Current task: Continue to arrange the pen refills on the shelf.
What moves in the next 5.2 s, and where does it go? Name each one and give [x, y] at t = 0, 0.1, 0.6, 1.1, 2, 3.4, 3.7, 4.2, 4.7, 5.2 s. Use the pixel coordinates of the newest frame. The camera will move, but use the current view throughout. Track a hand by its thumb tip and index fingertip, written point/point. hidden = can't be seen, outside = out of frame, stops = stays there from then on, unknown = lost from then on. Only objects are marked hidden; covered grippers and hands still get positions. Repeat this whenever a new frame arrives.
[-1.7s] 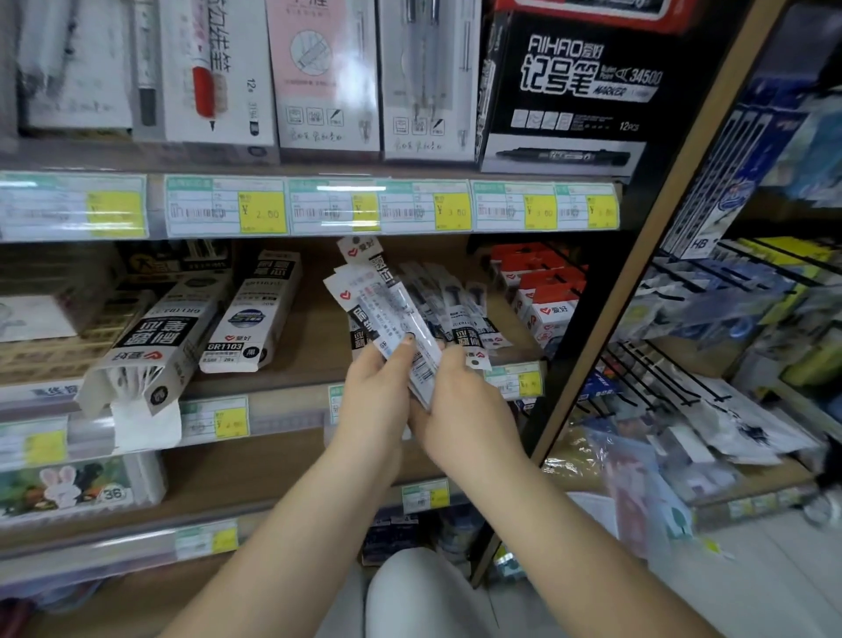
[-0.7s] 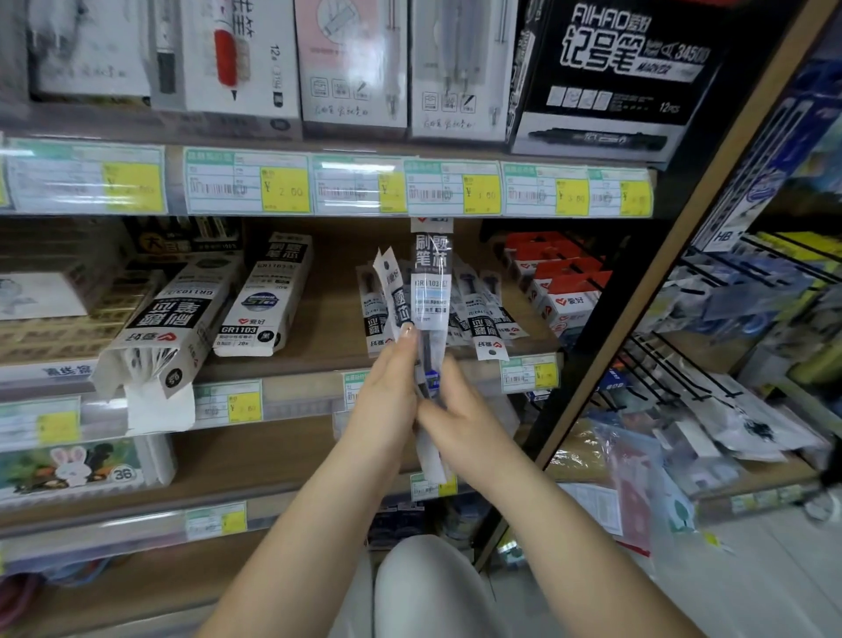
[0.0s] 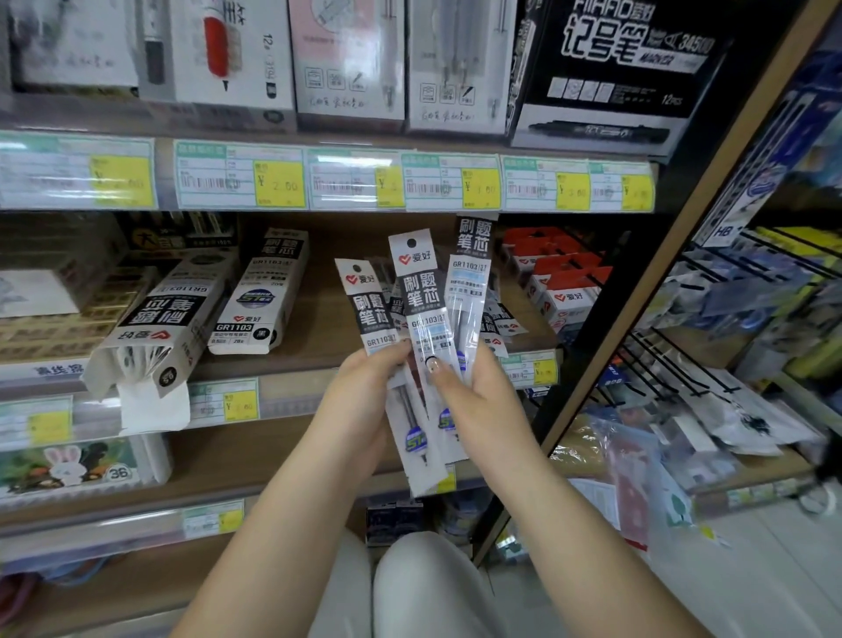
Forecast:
bunch of pen refill packets: [424, 345] [420, 344] [412, 352] [393, 347] [357, 357] [312, 385] [352, 409] [380, 445] stops
single pen refill packet: hidden hidden hidden hidden [450, 275] [460, 346] [420, 425] [397, 463] [394, 439] [399, 432]
single pen refill packet: hidden hidden hidden hidden [459, 266] [541, 295] [498, 331] [464, 333] [458, 393] [469, 393]
left hand: [413, 344]/[434, 334] [400, 341]/[424, 333] [412, 345]/[425, 337] [377, 316]/[419, 323] [375, 343]/[388, 339] [334, 371]/[349, 371] [377, 398]/[391, 404] [418, 414]/[436, 431] [371, 386]/[432, 416] [395, 398]/[426, 410]
right hand: [427, 357]/[425, 323] [428, 358]/[426, 328] [409, 380]/[412, 366] [423, 374]/[430, 419] [484, 308]/[478, 293] [508, 283]/[504, 285] [467, 340]/[466, 334] [438, 350]/[438, 344] [400, 397]/[407, 383] [410, 400]/[423, 391]

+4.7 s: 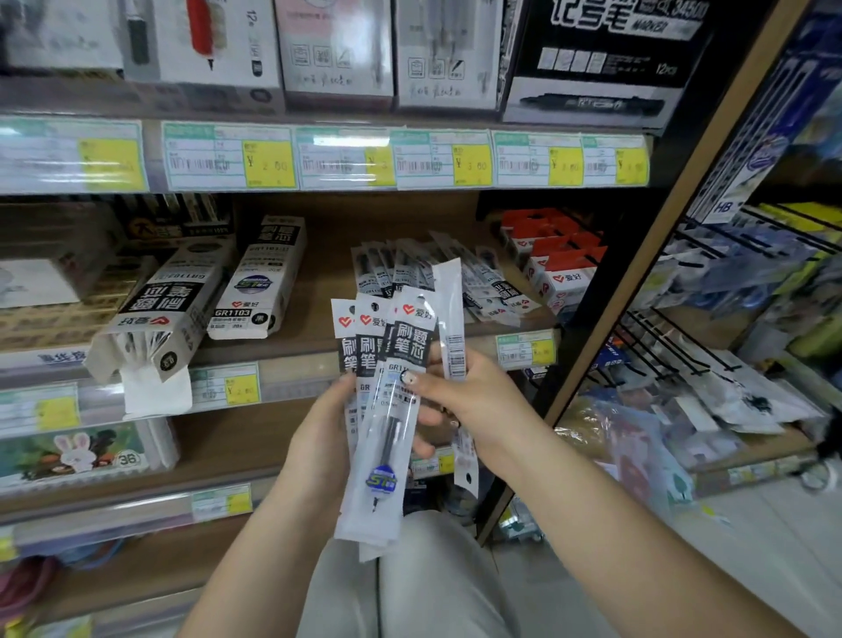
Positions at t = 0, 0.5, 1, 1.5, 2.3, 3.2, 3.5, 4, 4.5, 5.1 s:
bunch of pen refill packets: [375, 421] [375, 420] [370, 401] [375, 384] [348, 386] [374, 397] [377, 399] [385, 400] [385, 393] [388, 376]
single pen refill packet: [392, 418] [397, 411] [389, 404] [392, 390] [365, 393] hidden hidden hidden hidden hidden
single pen refill packet: [455, 372] [465, 371] [470, 380] [453, 380] [437, 381] [434, 351] [432, 364] [423, 384] [416, 398] [413, 387]
left hand: [368, 366]/[429, 395] [392, 377]/[423, 388] [379, 378]/[395, 378] [381, 365]/[393, 366] [368, 374]/[376, 378] [403, 400]/[406, 380] [386, 377]/[413, 384] [387, 375]/[411, 366] [396, 390]/[400, 374] [387, 373]/[394, 361]
right hand: [398, 378]/[405, 365] [408, 380]/[420, 370] [449, 341]/[436, 365] [443, 349]/[436, 361] [427, 340]/[469, 381] [429, 317]/[483, 241] [411, 344]/[392, 349] [401, 371]/[383, 366] [399, 370]/[385, 360] [394, 374]/[372, 361]

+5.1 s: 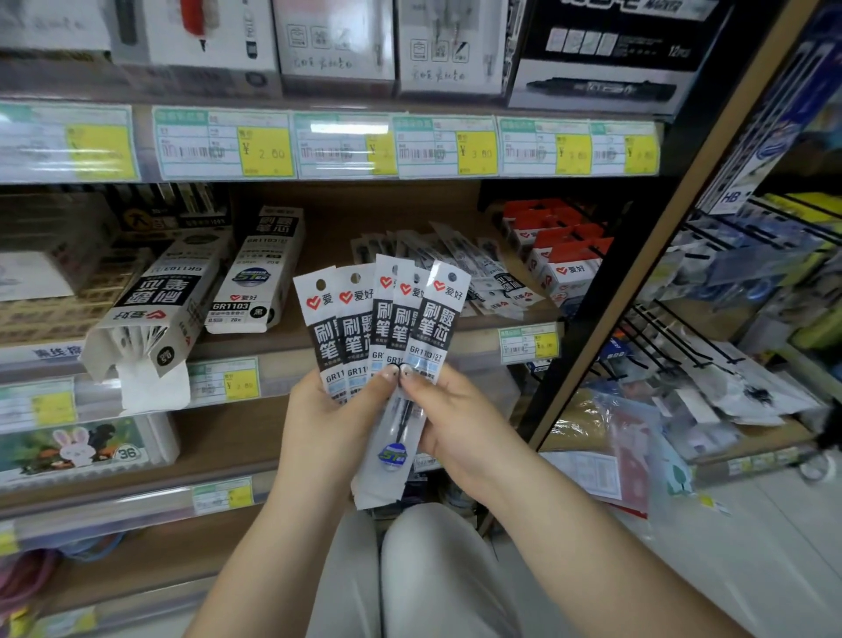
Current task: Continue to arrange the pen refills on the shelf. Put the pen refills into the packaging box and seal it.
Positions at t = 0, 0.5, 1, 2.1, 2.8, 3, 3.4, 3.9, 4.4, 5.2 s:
bunch of pen refill packets: [389, 371] [373, 366] [393, 335] [491, 327] [527, 393] [502, 408] [512, 393] [599, 358] [559, 350] [446, 450]
black and white GR1103 refill box: [257, 271] [257, 271] [263, 260] [367, 378] [433, 499] [429, 500] [432, 498] [453, 504] [453, 503] [448, 492]
single pen refill packet: [414, 381] [395, 380] [407, 348] [509, 336] hidden hidden hidden hidden hidden hidden
left hand: [388, 368]/[396, 356] [374, 351]/[377, 341] [280, 316]/[251, 276] [285, 341]/[277, 342] [420, 409]/[415, 421] [423, 401]/[418, 413] [431, 402]/[432, 413] [431, 413]/[456, 416] [429, 416]/[451, 416] [412, 408]/[441, 415]
right hand: [395, 368]/[373, 355] [372, 366]/[351, 352] [377, 341]/[368, 324] [467, 345]/[461, 329] [505, 403]/[477, 373] [482, 417]/[450, 379] [474, 400]/[460, 367] [545, 362]/[559, 327] [488, 377]/[490, 360] [462, 398]/[478, 339]

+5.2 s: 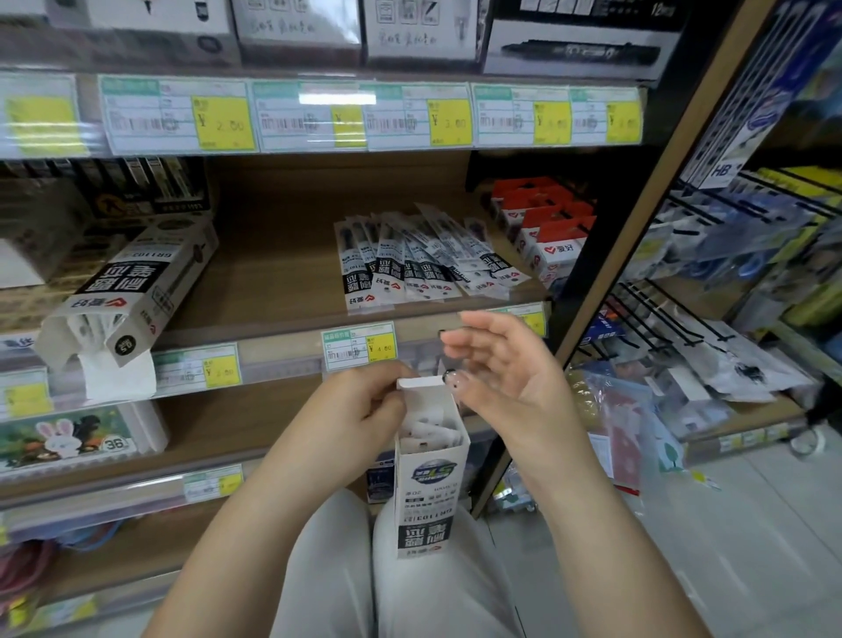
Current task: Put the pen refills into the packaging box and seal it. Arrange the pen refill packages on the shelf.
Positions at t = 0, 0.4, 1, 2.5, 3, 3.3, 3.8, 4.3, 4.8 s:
bunch of pen refill packets: [429, 431] [404, 387] hidden hidden hidden hidden hidden hidden hidden
black and white GR1103 refill box: [429, 474] [412, 404] [238, 268] [293, 255] stops
bunch of pen refill packets: hidden hidden hidden [383, 226] [405, 224] [368, 241] [397, 219] [425, 251] [417, 343]
left hand: [394, 390]/[423, 397] [369, 338]/[393, 351] [138, 286]/[133, 252] [270, 339]/[287, 282] [294, 344]/[319, 304] [284, 346]/[309, 307] [286, 355]/[317, 313] [307, 349]/[337, 316] [412, 341]/[408, 350]
right hand: [440, 378]/[457, 318] [450, 348]/[459, 305] [445, 289]/[435, 267] [439, 253]/[419, 242] [433, 260]/[426, 235] [369, 276]/[404, 269] [443, 252]/[429, 247] [449, 276]/[431, 257] [458, 393]/[440, 363]

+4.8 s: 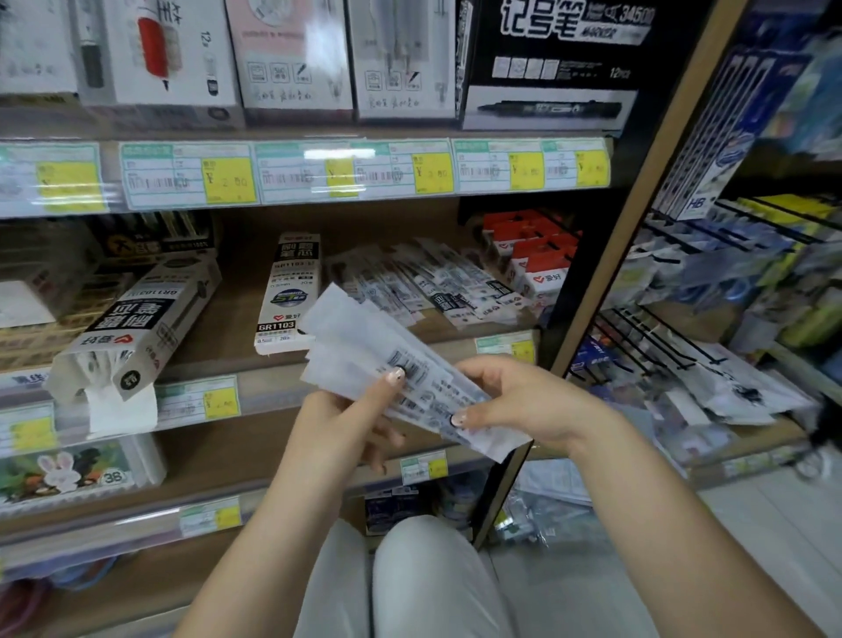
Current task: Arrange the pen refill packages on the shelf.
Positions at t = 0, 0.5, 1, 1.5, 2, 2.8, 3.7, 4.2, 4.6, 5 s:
bunch of pen refill packets: [408, 372] [357, 372] [318, 384] [409, 447] [420, 427] [379, 423] [370, 456] [386, 413] [391, 396] [379, 397]
single pen refill packet: hidden hidden [437, 361] [453, 386] [463, 381] [462, 352] [389, 440] [539, 276] [477, 342] [445, 357]
left hand: [401, 372]/[400, 380] [380, 370]/[380, 385] [344, 369]/[360, 381] [418, 452]/[422, 399] [394, 462]/[446, 432] [389, 420]/[396, 433] [369, 476]/[409, 462] [382, 434]/[402, 421] [384, 393]/[405, 416] [353, 389]/[391, 386]
right hand: [449, 420]/[430, 391] [401, 427]/[410, 420] [429, 392]/[429, 360] [429, 381]/[418, 376] [419, 391]/[421, 371] [485, 337]/[435, 358] [395, 466]/[438, 393] [520, 287]/[520, 318] [400, 388]/[409, 389] [381, 408]/[387, 387]

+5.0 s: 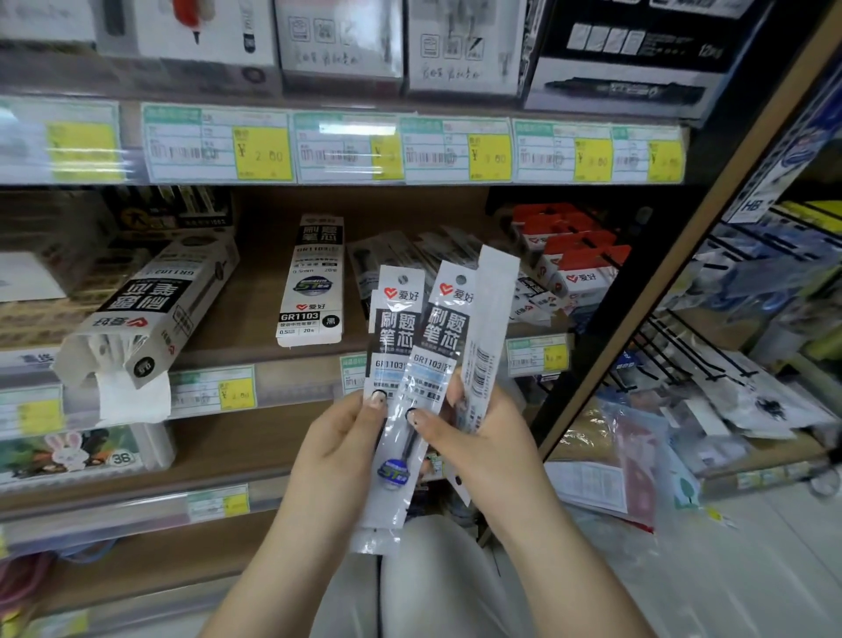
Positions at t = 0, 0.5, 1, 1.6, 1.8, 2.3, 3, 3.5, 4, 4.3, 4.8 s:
bunch of pen refill packets: [408, 401] [406, 414] [392, 411] [379, 406] [374, 414] [408, 476] [425, 391] [354, 376] [335, 365] [329, 365] [316, 376]
single pen refill packet: [482, 362] [485, 370] [476, 378] [469, 353] [456, 388] [438, 477] [449, 378] [365, 375] [342, 369] [338, 367] [325, 378]
single pen refill packet: hidden hidden hidden hidden hidden hidden hidden hidden hidden [396, 268] [427, 256]
left hand: [380, 390]/[422, 390] [409, 413]/[423, 394] [390, 405]/[405, 399] [380, 399]/[394, 394] [380, 408]/[399, 414] [431, 454]/[463, 451] [421, 418]/[432, 387] [340, 381]/[366, 392] [322, 374]/[349, 372] [316, 367]/[344, 365] [307, 380]/[333, 377]
right hand: [410, 413]/[417, 391] [418, 417]/[457, 419] [472, 376]/[461, 395] [479, 381]/[464, 361] [481, 367]/[462, 384] [451, 388]/[479, 366] [417, 366]/[404, 364] [444, 273]/[431, 279] [371, 308]/[405, 313] [404, 300]/[397, 301] [466, 266]/[464, 263]

